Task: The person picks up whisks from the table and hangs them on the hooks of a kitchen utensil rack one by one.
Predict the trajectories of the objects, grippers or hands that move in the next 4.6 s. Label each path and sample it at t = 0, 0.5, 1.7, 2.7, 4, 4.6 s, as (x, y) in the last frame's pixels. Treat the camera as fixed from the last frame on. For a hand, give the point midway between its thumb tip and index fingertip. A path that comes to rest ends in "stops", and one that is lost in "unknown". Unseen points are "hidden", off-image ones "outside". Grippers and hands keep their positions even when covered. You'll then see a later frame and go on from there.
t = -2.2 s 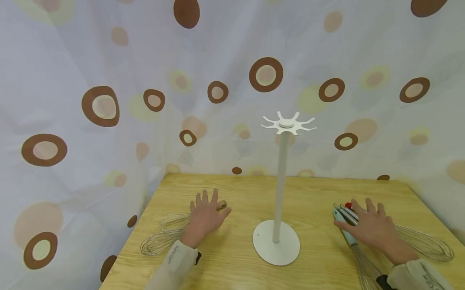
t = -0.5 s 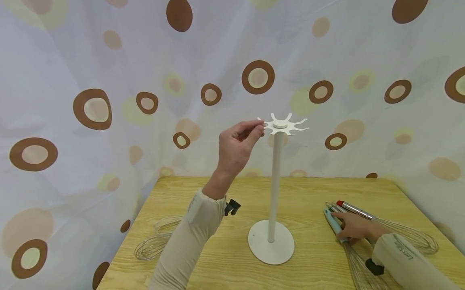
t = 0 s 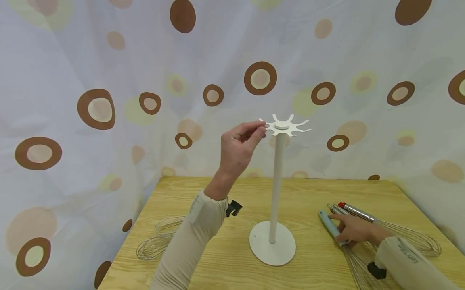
light blue handled whisk: (342, 243) (337, 236) (315, 182) (314, 171) (302, 175) (297, 178)
right hand: (334, 224) (324, 213) (316, 163) (313, 154) (305, 161) (323, 183)

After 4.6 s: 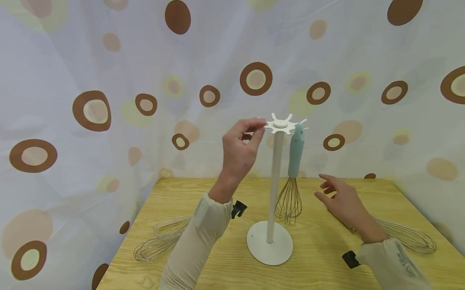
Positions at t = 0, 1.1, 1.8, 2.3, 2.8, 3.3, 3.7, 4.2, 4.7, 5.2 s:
white utensil rack: (274, 189) (274, 191) (273, 190) (272, 190) (268, 190) (264, 189) stops
large steel whisk: hidden (355, 230) (350, 233) (347, 227) (335, 215) (327, 205) (318, 198) (309, 183) (301, 174) (298, 174)
left hand: (269, 126) (279, 133) (275, 132) (273, 131) (265, 130) (258, 129) stops
right hand: (319, 182) (342, 213) (336, 219) (331, 211) (322, 194) (318, 185) (312, 180) (307, 164) (298, 154) (295, 155)

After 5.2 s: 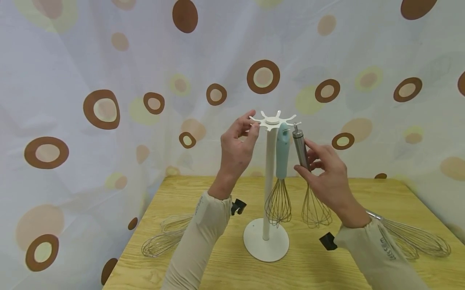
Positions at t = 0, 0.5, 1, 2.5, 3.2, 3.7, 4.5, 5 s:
large steel whisk: (306, 173) (302, 177) (269, 184) stops
small steel whisk: hidden hidden hidden (368, 223) (366, 228) (359, 228) (333, 205) (318, 187)
left hand: (262, 126) (262, 126) (257, 126) (272, 133) (270, 130) (266, 130) (258, 126) (253, 124)
right hand: (303, 154) (300, 158) (314, 166) (354, 210) (359, 217) (352, 216) (325, 192) (316, 178)

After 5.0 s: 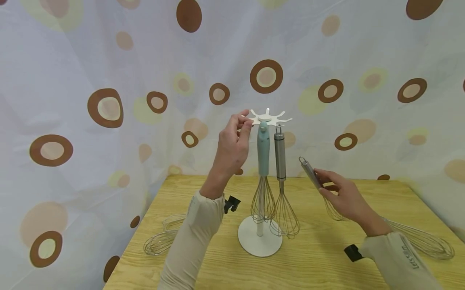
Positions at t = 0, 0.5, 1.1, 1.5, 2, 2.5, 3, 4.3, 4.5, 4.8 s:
small steel whisk: (320, 188) (312, 171) (302, 160) (298, 163) (290, 165) (279, 166) stops
right hand: (319, 178) (313, 162) (303, 151) (296, 153) (291, 156) (290, 161) (307, 179) (365, 208) stops

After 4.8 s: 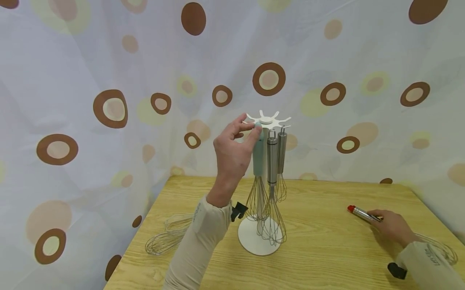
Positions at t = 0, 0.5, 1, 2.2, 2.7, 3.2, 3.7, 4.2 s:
red-capped steel whisk: (395, 230) (393, 232) (382, 227) (321, 166) (310, 160) (304, 160) (297, 162) (290, 161)
left hand: (262, 127) (263, 127) (261, 126) (263, 125) (262, 124) (263, 124) (263, 124) (253, 130)
right hand: (369, 214) (368, 216) (357, 213) (319, 152) (308, 145) (301, 145) (298, 147) (303, 155)

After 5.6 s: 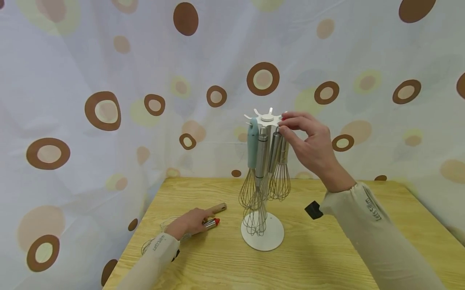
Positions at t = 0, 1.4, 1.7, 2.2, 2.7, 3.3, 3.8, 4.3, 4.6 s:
red-capped steel whisk: (185, 234) (200, 218) (207, 202) (223, 181) (233, 170) (231, 163) (234, 163) (246, 166) (248, 167)
left hand: (220, 218) (226, 201) (227, 182) (235, 158) (244, 145) (247, 138) (253, 141) (257, 144) (254, 148)
right hand: (283, 128) (288, 127) (289, 127) (294, 128) stops

